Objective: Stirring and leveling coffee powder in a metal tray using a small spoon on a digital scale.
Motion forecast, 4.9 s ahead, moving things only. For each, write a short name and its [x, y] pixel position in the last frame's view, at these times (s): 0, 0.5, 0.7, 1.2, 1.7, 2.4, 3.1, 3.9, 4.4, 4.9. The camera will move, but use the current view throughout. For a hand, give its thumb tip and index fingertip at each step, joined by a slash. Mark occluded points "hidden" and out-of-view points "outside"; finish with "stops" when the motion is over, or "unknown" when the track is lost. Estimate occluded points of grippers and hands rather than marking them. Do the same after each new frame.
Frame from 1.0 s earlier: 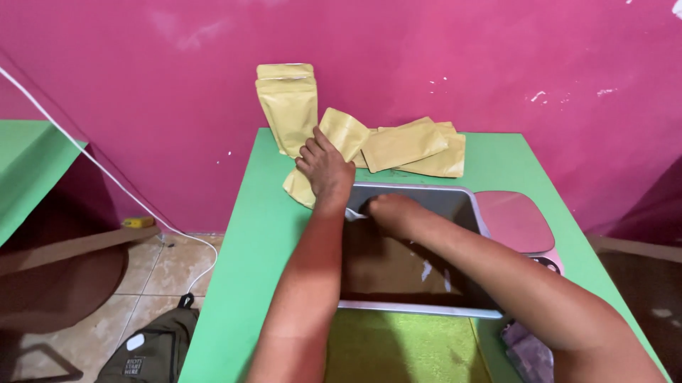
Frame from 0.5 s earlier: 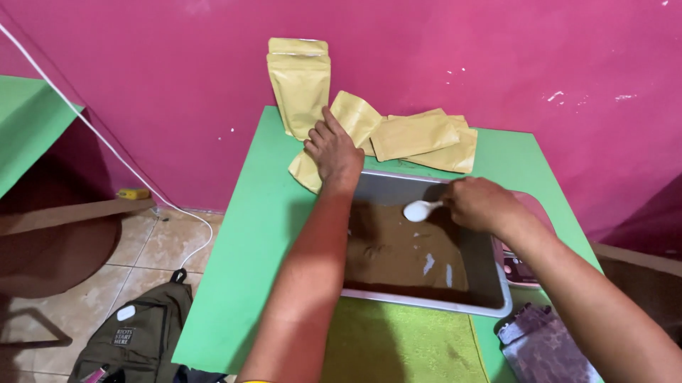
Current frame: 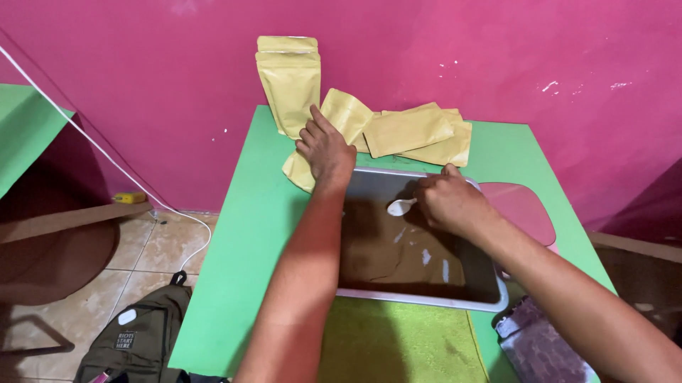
small white plastic spoon: [405, 205] [363, 240] [351, 269] [362, 235] [374, 253] [392, 275] [417, 253] [444, 277] [392, 233] [378, 230]
right hand: [419, 211]/[421, 209] [388, 240]/[389, 241] [368, 259]/[370, 260] [385, 231]/[375, 224] [389, 243]/[389, 240] [402, 267]/[402, 267] [437, 247]/[432, 246] [457, 266]/[454, 259] [409, 241]/[410, 236] [392, 238]/[396, 231]

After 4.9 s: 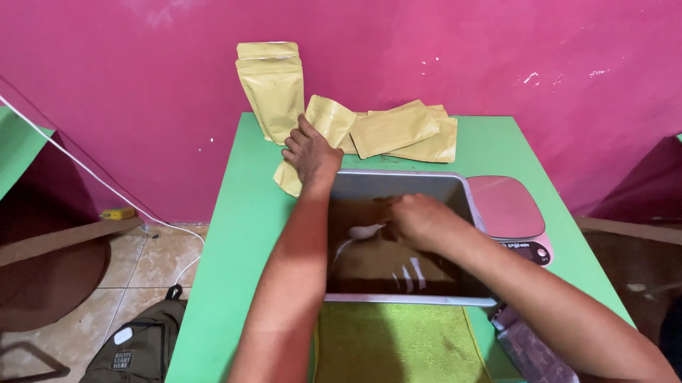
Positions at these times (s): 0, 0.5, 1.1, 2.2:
small white plastic spoon: [369, 230] [370, 215] [423, 199] [407, 199]
right hand: [382, 236]/[386, 229] [380, 211]/[379, 210] [432, 189]/[434, 185] [425, 194]/[420, 192]

